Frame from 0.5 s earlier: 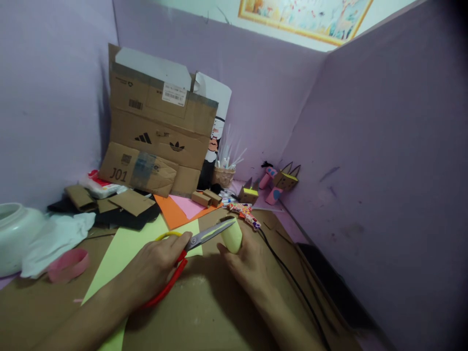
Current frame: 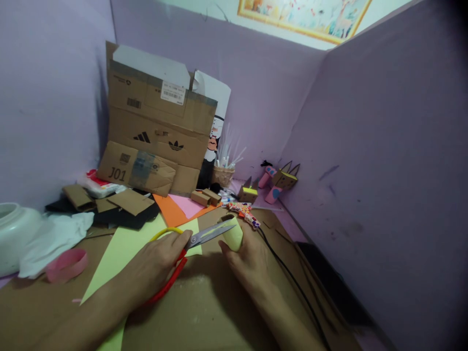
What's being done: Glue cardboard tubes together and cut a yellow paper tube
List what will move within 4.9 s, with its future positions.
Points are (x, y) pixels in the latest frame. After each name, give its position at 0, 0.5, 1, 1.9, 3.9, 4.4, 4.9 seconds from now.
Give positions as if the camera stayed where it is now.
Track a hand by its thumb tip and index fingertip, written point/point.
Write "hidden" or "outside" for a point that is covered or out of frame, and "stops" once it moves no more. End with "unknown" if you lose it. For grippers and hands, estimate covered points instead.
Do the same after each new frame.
right hand: (225, 243)/(228, 222) (226, 242)/(229, 223) (224, 244)/(227, 225) (227, 242)/(229, 222) (222, 249)/(223, 239) (222, 244)/(222, 223) (225, 241)/(225, 219)

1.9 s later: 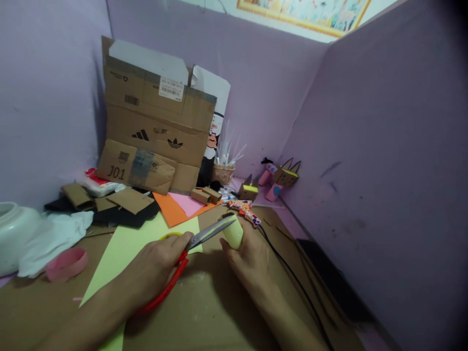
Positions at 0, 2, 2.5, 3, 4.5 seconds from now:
right hand: (228, 240)/(230, 220) (222, 247)/(224, 236) (223, 242)/(222, 221) (225, 239)/(225, 217) (227, 238)/(227, 216)

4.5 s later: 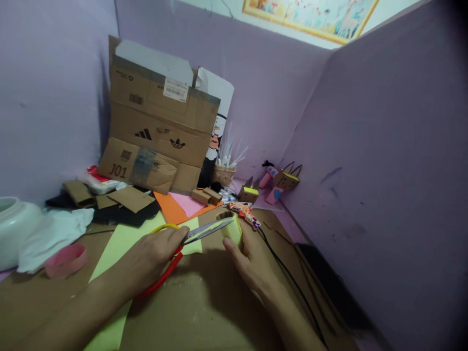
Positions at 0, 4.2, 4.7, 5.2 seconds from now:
scissors with red and yellow handles: (184, 240) (194, 246) (194, 248) (169, 229)
yellow paper-covered cardboard tube: (233, 232) (227, 244) (227, 243) (232, 245)
left hand: (171, 244)/(188, 238) (179, 250)/(196, 236) (179, 257)/(194, 250) (170, 232)/(173, 230)
right hand: (227, 239)/(227, 218) (215, 258)/(214, 241) (215, 258)/(213, 238) (222, 246)/(228, 225)

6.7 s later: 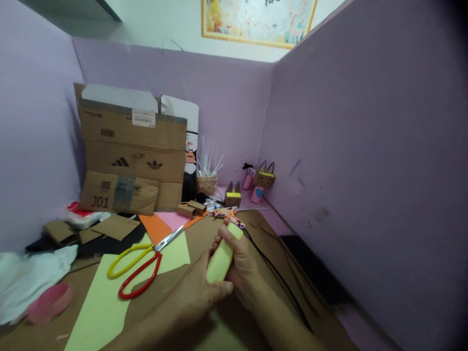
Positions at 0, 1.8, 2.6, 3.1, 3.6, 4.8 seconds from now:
scissors with red and yellow handles: (152, 252) (157, 255) (172, 262) (175, 262) stops
yellow paper-covered cardboard tube: (224, 253) (220, 229) (220, 226) (220, 227) stops
left hand: (235, 284)/(232, 256) (164, 261)/(174, 245) (168, 282)/(184, 253) (167, 279)/(182, 253) (166, 278)/(181, 252) (166, 275)/(182, 264)

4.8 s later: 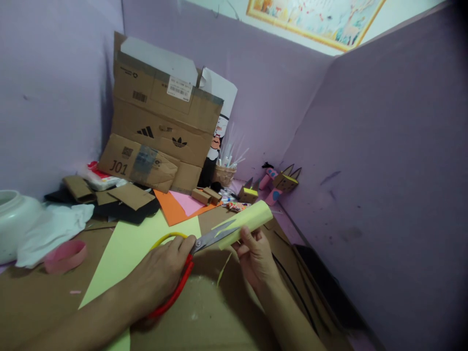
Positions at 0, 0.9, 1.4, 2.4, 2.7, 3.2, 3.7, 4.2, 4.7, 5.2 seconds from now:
yellow paper-covered cardboard tube: (244, 224) (242, 225) (238, 228) (235, 229) (233, 230) (232, 231) (232, 232) (229, 234) (227, 235) (226, 238)
left hand: (180, 256)/(195, 248) (181, 261)/(194, 254) (178, 260)/(197, 247) (181, 258)/(199, 241) (180, 253)/(198, 231) (182, 254)/(201, 235) (180, 257)/(199, 239) (186, 255)/(203, 227) (185, 252)/(203, 227) (182, 255)/(202, 233)
right hand: (243, 226)/(245, 221) (242, 225)/(246, 221) (235, 230)/(241, 223) (230, 234)/(237, 226) (227, 235)/(237, 225) (228, 238)/(236, 222) (227, 237)/(235, 227) (222, 241)/(231, 229) (219, 244)/(228, 229) (231, 236)/(228, 228)

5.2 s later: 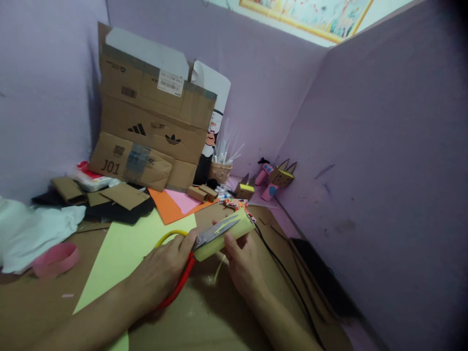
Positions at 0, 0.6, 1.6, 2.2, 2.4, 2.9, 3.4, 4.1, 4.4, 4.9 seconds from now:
scissors with red and yellow handles: (195, 245) (193, 243) (185, 236) (161, 227) stops
yellow paper-covered cardboard tube: (222, 235) (218, 237) (216, 238) (231, 243) (219, 251) (204, 240) (200, 243) (205, 231) (208, 234) (199, 233)
left hand: (179, 253)/(199, 231) (180, 252)/(197, 229) (177, 246)/(192, 228) (161, 228)/(160, 216) (197, 250)/(191, 220) (202, 261)/(205, 249) (189, 263)/(195, 238) (190, 231)/(184, 245) (195, 234)/(190, 247) (185, 237)/(180, 251)
right hand: (226, 233)/(224, 224) (232, 228)/(228, 220) (233, 223)/(228, 216) (238, 227)/(236, 214) (223, 239)/(224, 224) (258, 209)/(251, 214) (217, 236)/(218, 230) (213, 235)/(210, 231) (215, 238)/(213, 246) (217, 232)/(213, 248)

